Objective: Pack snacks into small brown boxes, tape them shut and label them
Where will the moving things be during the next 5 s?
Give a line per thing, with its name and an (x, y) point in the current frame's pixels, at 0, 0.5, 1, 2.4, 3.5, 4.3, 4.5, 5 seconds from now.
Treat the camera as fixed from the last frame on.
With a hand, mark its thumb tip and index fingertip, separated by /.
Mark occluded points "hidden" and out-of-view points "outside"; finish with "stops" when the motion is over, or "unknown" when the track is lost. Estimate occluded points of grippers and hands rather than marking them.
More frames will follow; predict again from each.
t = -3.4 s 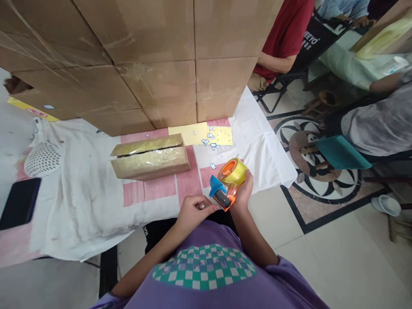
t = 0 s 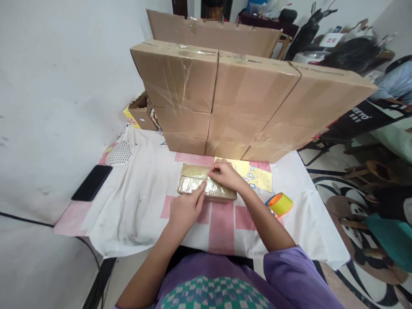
small brown box with glossy taped top: (206, 183) (206, 183) (206, 183) (206, 183) (206, 183) (210, 180) stops
small white and blue label sticker: hidden hidden hidden (244, 181) (238, 192) (232, 186) hidden hidden
left hand: (200, 194)/(201, 183) (200, 197)/(202, 187) (198, 199)/(199, 190) (200, 200)/(199, 188) (201, 200)/(196, 187) (210, 202)/(200, 185) (211, 201)/(201, 183) (213, 200)/(202, 181)
right hand: (209, 173)/(210, 176) (216, 170)/(223, 167) (262, 171)/(257, 168) (248, 183)/(245, 179) (239, 192)/(237, 194) (231, 198)/(229, 184) (229, 197)/(228, 181) (226, 204)/(227, 188)

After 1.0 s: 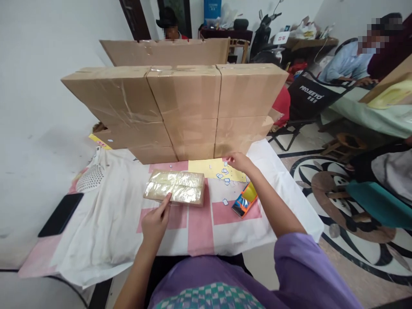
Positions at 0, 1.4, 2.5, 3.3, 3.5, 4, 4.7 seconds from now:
small white and blue label sticker: hidden (219, 177) (207, 188) (201, 184) hidden hidden hidden
left hand: (168, 204)/(168, 195) (171, 205)/(169, 194) (174, 205)/(168, 193) (182, 204)/(170, 190) (183, 203)/(170, 188) (184, 201)/(171, 185) (168, 203)/(157, 188)
right hand: (230, 163)/(227, 162) (224, 178)/(221, 174) (207, 188)/(207, 190) (203, 195)/(199, 182) (201, 195)/(199, 180) (199, 203)/(199, 187) (197, 205)/(215, 168)

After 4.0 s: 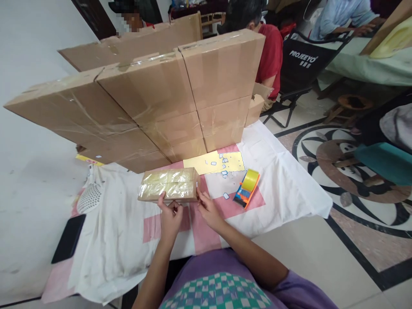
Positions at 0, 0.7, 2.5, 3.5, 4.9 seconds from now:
small brown box with glossy taped top: (169, 185) (170, 192) (248, 126) stops
small brown box with torn flaps: hidden hidden hidden (145, 229) (161, 269)
left hand: (181, 204)/(165, 191) (164, 210)/(150, 197) unknown
right hand: (197, 202)/(194, 187) (194, 207)/(206, 165) (195, 214)/(190, 203) (203, 207)/(197, 200) (204, 211)/(200, 193)

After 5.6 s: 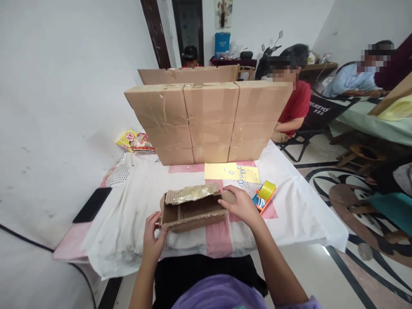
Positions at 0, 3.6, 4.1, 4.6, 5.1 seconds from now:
small brown box with torn flaps: (193, 209) (161, 226) (194, 219) (198, 214) (193, 210)
yellow snack box: (127, 140) (175, 205) (218, 168) (209, 177) (195, 189)
left hand: (165, 224)/(162, 213) (147, 261)/(137, 230) (170, 219)/(174, 219) (183, 229)/(181, 212) (184, 224)/(169, 195)
right hand: (221, 200)/(223, 191) (221, 254)/(219, 208) (241, 206)/(258, 172) (225, 200)/(234, 176) (213, 200)/(206, 185)

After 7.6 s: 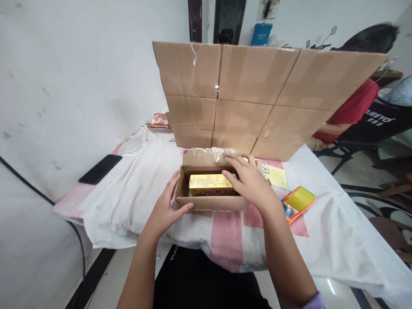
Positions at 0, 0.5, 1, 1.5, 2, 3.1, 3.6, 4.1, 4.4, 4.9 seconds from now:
left hand: (191, 201)/(179, 173) (192, 200)/(164, 172) (192, 201)/(178, 176) (191, 195)/(186, 172) (176, 190)/(188, 180) (180, 196)/(184, 181) (186, 194)/(184, 180) unknown
right hand: (225, 171)/(224, 162) (228, 167)/(223, 165) (228, 168)/(223, 165) (228, 169)/(224, 164) (229, 169)/(223, 164) (233, 169)/(227, 166) (236, 166)/(229, 164) (249, 165)/(252, 158) (268, 171)/(261, 168) (256, 178)/(254, 169)

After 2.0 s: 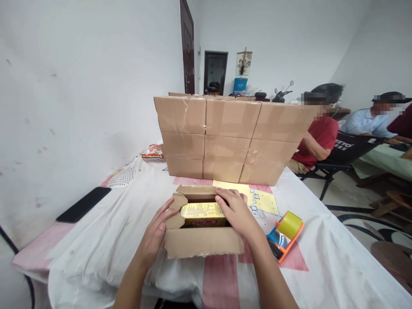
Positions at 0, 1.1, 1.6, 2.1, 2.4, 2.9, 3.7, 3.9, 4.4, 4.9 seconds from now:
left hand: (165, 222)/(178, 211) (168, 230)/(174, 212) (175, 227)/(174, 211) unknown
right hand: (217, 197)/(212, 192) (221, 196)/(215, 193) (224, 193)/(218, 191) (235, 191)/(239, 184) (251, 197)/(247, 194) (241, 205)/(240, 196) (235, 210)/(237, 189) (236, 210)/(238, 189) (238, 202)/(236, 187) (244, 206)/(230, 211)

